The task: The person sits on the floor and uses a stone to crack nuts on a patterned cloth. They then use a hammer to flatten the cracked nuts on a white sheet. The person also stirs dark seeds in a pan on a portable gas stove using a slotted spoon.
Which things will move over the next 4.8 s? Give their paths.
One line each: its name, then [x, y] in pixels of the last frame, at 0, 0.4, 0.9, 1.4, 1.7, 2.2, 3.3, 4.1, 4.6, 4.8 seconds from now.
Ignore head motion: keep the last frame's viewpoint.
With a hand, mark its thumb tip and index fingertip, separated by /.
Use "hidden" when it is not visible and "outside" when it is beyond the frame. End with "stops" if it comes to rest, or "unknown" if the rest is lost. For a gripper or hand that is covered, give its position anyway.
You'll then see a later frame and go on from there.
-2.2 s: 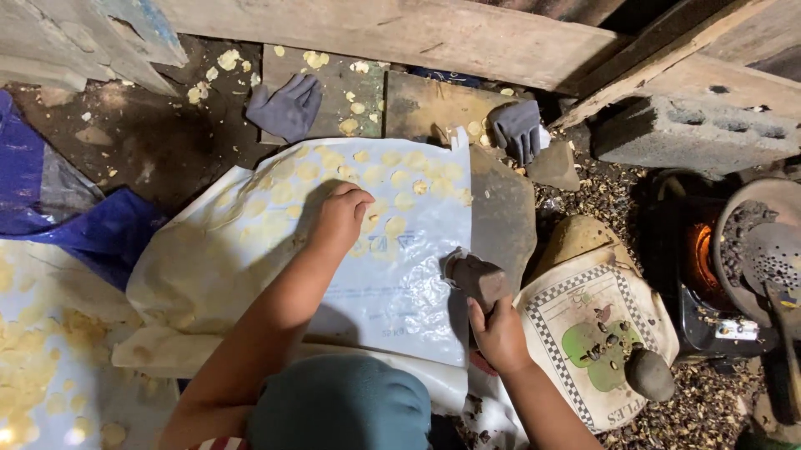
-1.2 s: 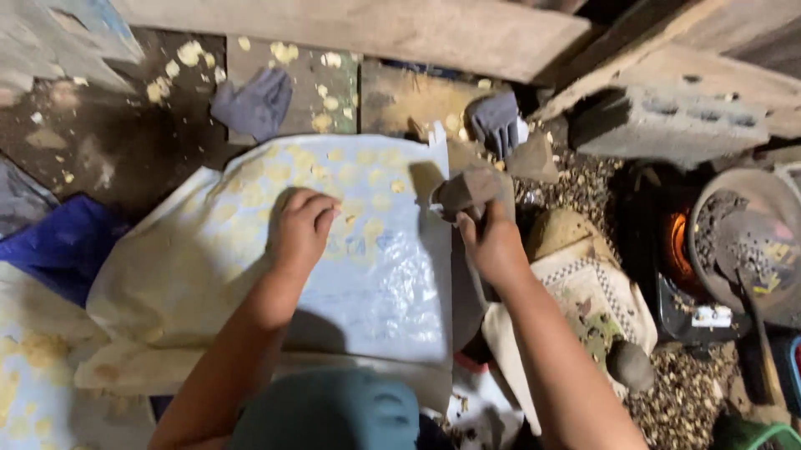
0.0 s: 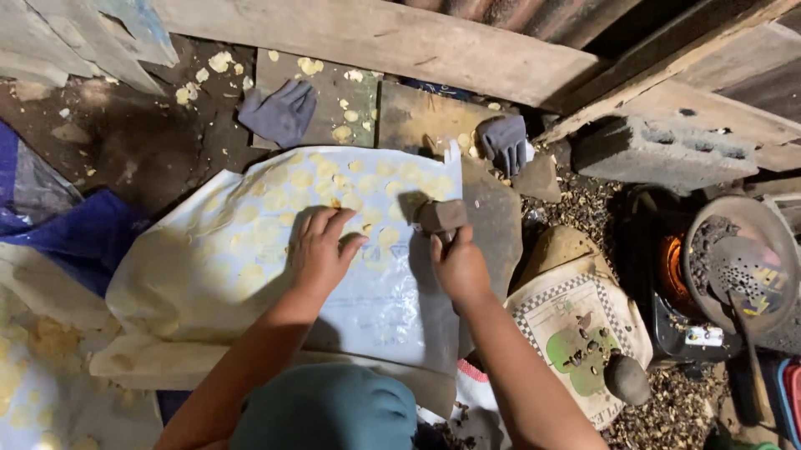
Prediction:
metal-headed hammer: [443, 221] [445, 229] [421, 239] [423, 221] [420, 234] [533, 264] [469, 258] [427, 285] [436, 300] [436, 300]
left hand: [365, 238]/[356, 215] [383, 230]/[382, 227] [354, 232]/[360, 205] [339, 252]/[338, 243] [349, 241]/[346, 232] [444, 255]/[439, 252] [324, 235]/[295, 198] [333, 207]/[308, 165] [231, 357]/[253, 316] [348, 434]/[372, 364]
right hand: [438, 237]/[461, 234] [438, 248]/[461, 248] [415, 254]/[437, 256] [415, 240]/[437, 240] [413, 256]/[434, 255] [506, 286]/[513, 301] [458, 275]/[483, 279] [435, 316]/[455, 303] [660, 379]/[658, 381] [605, 352]/[605, 340]

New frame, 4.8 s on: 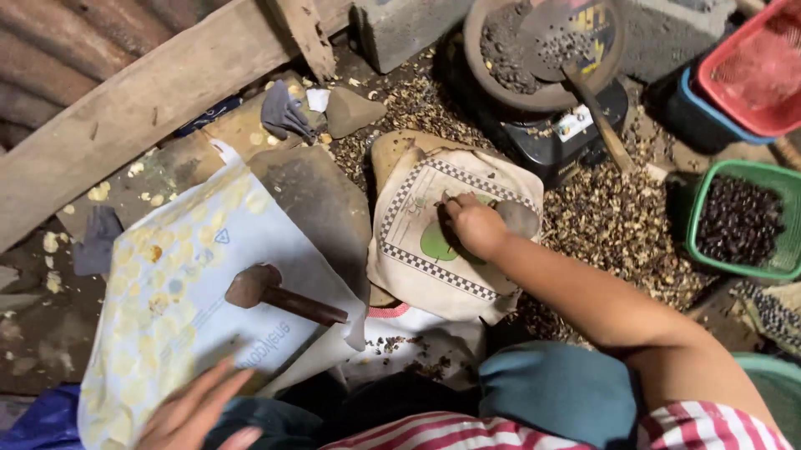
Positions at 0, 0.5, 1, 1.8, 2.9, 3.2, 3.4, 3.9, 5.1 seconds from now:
left hand: [250, 442]/[241, 380] [283, 418]/[275, 366] [453, 246]/[443, 231] [422, 231]/[439, 244] [441, 249]/[441, 248] [438, 246]/[445, 242] [443, 255]/[445, 244] [435, 255]/[436, 243] [463, 248]/[447, 219]
right hand: [449, 217]/[449, 206] [496, 201]/[495, 200] [469, 240]/[467, 246] [464, 214]/[472, 216] [477, 228]/[477, 228] [475, 235]/[471, 236] [481, 229]/[477, 229] [468, 250]/[461, 235] [604, 132]/[608, 114]

